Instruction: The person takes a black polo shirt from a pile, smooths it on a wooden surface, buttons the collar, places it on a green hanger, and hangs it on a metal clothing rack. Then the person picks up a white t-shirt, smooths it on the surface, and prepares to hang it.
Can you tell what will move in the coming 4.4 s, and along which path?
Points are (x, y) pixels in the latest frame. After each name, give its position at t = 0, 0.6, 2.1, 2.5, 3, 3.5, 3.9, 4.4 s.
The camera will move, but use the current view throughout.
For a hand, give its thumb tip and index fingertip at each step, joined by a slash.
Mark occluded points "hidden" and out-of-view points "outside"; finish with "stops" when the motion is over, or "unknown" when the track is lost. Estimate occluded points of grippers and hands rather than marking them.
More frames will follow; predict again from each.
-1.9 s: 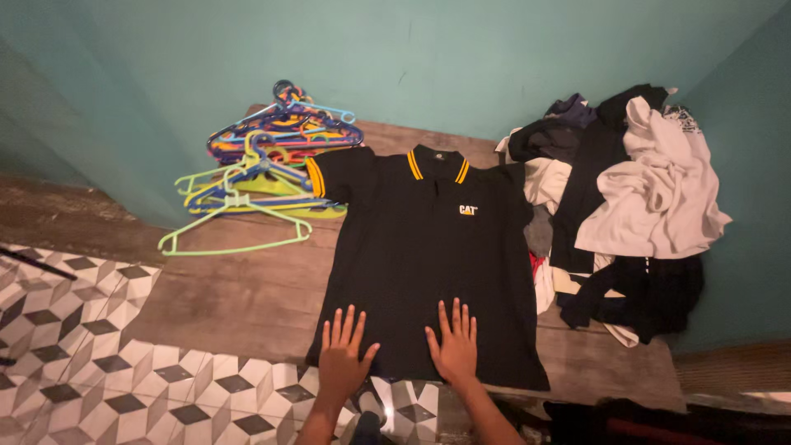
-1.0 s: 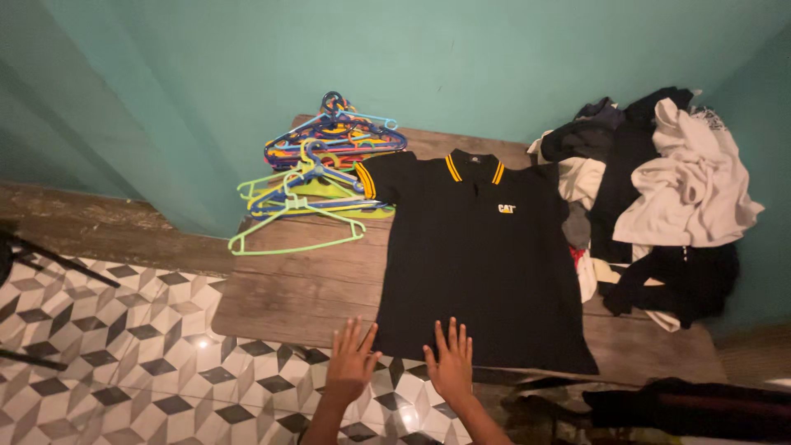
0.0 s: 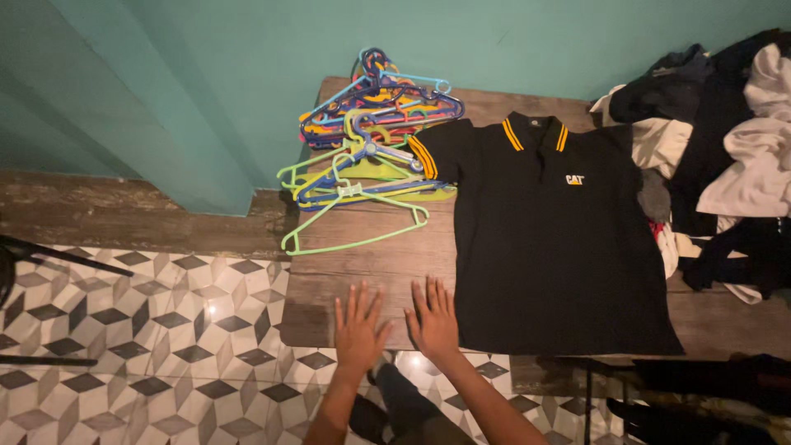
light green plastic hanger: (353, 214) (364, 214) (363, 261) (365, 300) (458, 324) (585, 307) (590, 282) (622, 278)
left hand: (392, 321)/(381, 287) (357, 254)/(319, 222) (355, 304)/(314, 278) (331, 308)/(314, 298) (417, 317)/(409, 313) (528, 313)/(518, 309) (542, 306)/(538, 307) (564, 306)/(563, 307)
right hand: (408, 308)/(415, 280) (413, 219)/(425, 201) (425, 262)/(429, 242) (432, 300)/(434, 293) (533, 344)/(539, 331) (620, 329)/(605, 299) (572, 322)/(578, 283) (582, 317)/(597, 283)

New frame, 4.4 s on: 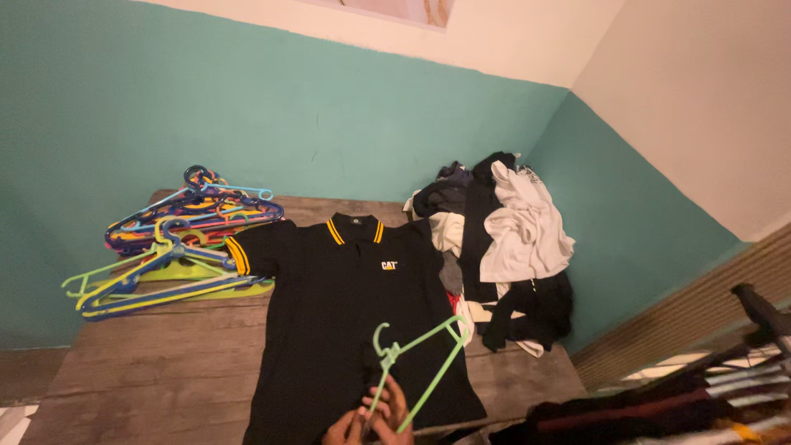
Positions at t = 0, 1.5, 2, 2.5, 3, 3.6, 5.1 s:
light green plastic hanger: (403, 366) (359, 325) (387, 319) (373, 329) (374, 339) (371, 351) (347, 294)
left hand: (363, 405)/(369, 407) (314, 338)/(303, 328) (325, 358)/(302, 331) (336, 376)/(313, 348) (339, 382)/(310, 350) (330, 398)/(302, 371) (331, 327)/(306, 289)
right hand: (370, 413)/(388, 375) (394, 354)/(404, 323) (416, 350)/(429, 318) (404, 362)/(419, 332) (402, 376)/(420, 338) (401, 391)/(418, 343) (385, 319)/(397, 288)

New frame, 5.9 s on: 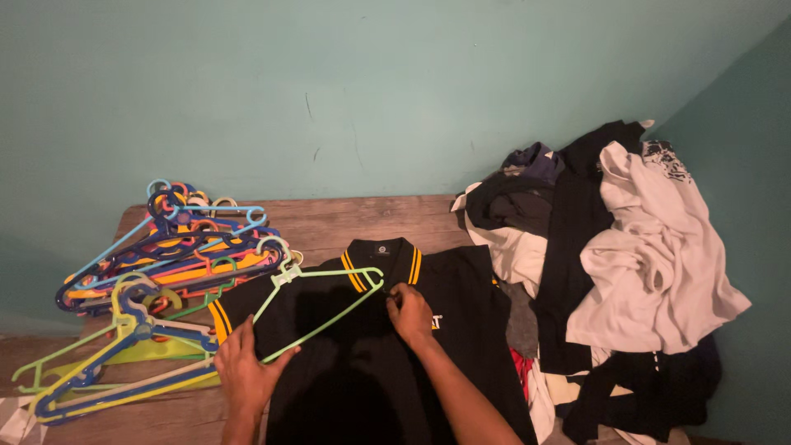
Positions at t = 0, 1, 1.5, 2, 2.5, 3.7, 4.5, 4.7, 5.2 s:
light green plastic hanger: (303, 297) (375, 272) (389, 262) (392, 257) (390, 258) (385, 256) (387, 256) (389, 257) (388, 249)
black polo shirt with yellow trim: (377, 352) (386, 351) (393, 347) (394, 344) (394, 349) (393, 349) (386, 349) stops
left hand: (297, 348)/(249, 317) (364, 321)/(340, 274) (384, 311)/(359, 269) (384, 311)/(364, 267) (389, 315)/(367, 266) (354, 296)/(358, 281) (324, 292)/(327, 282) (322, 284)/(323, 273) (352, 272)/(353, 261)
right hand: (389, 300)/(395, 292) (403, 293)/(408, 287) (390, 294)/(394, 285) (403, 267)/(403, 255) (393, 264)/(388, 256) (399, 256)/(393, 249) (405, 256)/(396, 247) (409, 258)/(398, 248) (385, 269)/(380, 261)

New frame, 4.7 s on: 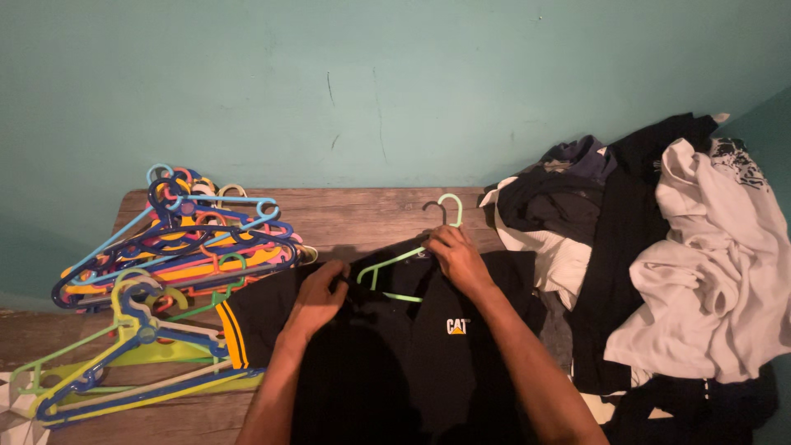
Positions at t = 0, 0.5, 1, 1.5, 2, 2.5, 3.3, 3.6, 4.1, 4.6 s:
light green plastic hanger: (420, 257) (417, 247) (404, 214) (400, 225) stops
black polo shirt with yellow trim: (405, 349) (402, 346) (403, 334) (405, 327) (404, 331) stops
left hand: (343, 281)/(344, 268) (376, 269)/(378, 257) (384, 265)/(380, 247) (392, 277)/(378, 250) (397, 280)/(392, 253) (404, 285)/(393, 261) (400, 289)/(387, 289) (401, 290)/(388, 295) (400, 302)/(381, 280) (392, 302)/(383, 283)
right hand: (437, 254)/(426, 243) (409, 264)/(404, 255) (388, 244)/(384, 233) (406, 237)/(406, 220) (418, 273)/(409, 261) (429, 282)/(427, 272) (424, 292)/(432, 281) (429, 297)/(434, 285) (425, 296)/(434, 276) (424, 296)/(432, 276)

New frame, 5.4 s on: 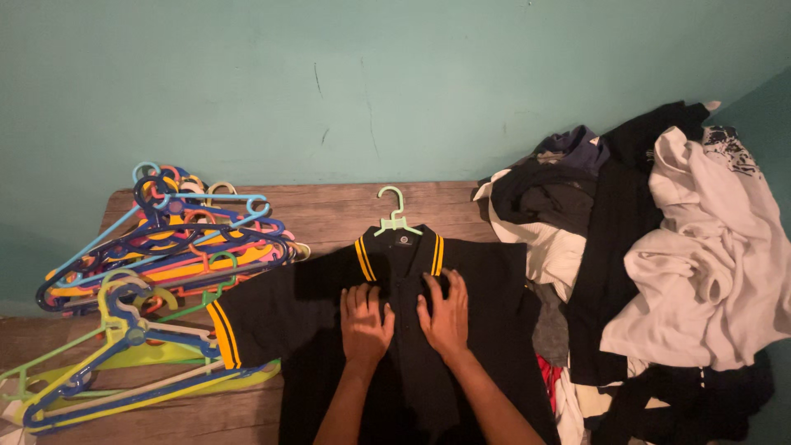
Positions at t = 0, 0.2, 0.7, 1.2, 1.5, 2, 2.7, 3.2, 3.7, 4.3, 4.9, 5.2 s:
light green plastic hanger: (395, 225) (395, 225) (395, 225) (395, 225) (395, 225) (395, 225) (395, 225) (403, 226) (429, 231) (483, 306) outside hidden
black polo shirt with yellow trim: (405, 339) (407, 339) (407, 339) (407, 339) (407, 339) (407, 331) (409, 333) (411, 336) (409, 340) (409, 428) outside outside
left hand: (387, 304)/(374, 287) (390, 305)/(379, 281) (395, 309)/(395, 277) (406, 311)/(401, 279) (405, 312)/(401, 280) (400, 314)/(398, 277) (400, 316)/(388, 277) (403, 315)/(390, 276) (404, 336)/(393, 299) (388, 383)/(380, 340) outside/(346, 402) outside
right hand: (421, 298)/(428, 275) (414, 299)/(415, 270) (412, 299)/(403, 275) (413, 302)/(412, 272) (425, 263)/(429, 245) (418, 241)/(427, 221) (424, 242)/(433, 227) (429, 242)/(437, 234) (454, 247)/(461, 237) (505, 285)/(518, 271) outside/(612, 442) outside

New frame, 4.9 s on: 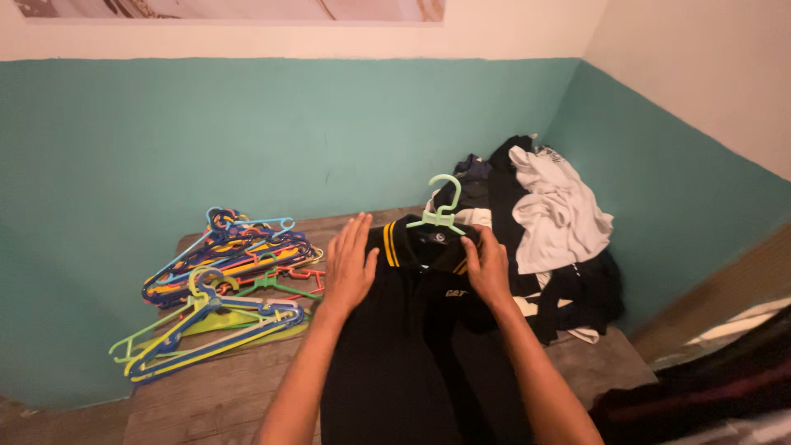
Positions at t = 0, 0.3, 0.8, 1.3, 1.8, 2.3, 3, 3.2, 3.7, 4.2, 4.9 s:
light green plastic hanger: (438, 220) (448, 233) (469, 253) (542, 268) (639, 332) (713, 365) (606, 437) outside outside outside outside
black polo shirt with yellow trim: (418, 336) (430, 354) (439, 365) (493, 393) outside outside outside outside outside outside outside
left hand: (375, 251)/(366, 217) (384, 255)/(383, 245) (400, 269)/(398, 258) (431, 303)/(418, 281) (431, 366)/(428, 347) (481, 398)/(481, 368) outside/(481, 425) outside/(472, 427) outside outside outside
right hand: (465, 238)/(472, 230) (477, 251)/(486, 242) (503, 290)/(511, 282) (582, 308)/(591, 303) (696, 380)/(699, 374) (755, 413)/(762, 406) outside outside outside outside outside

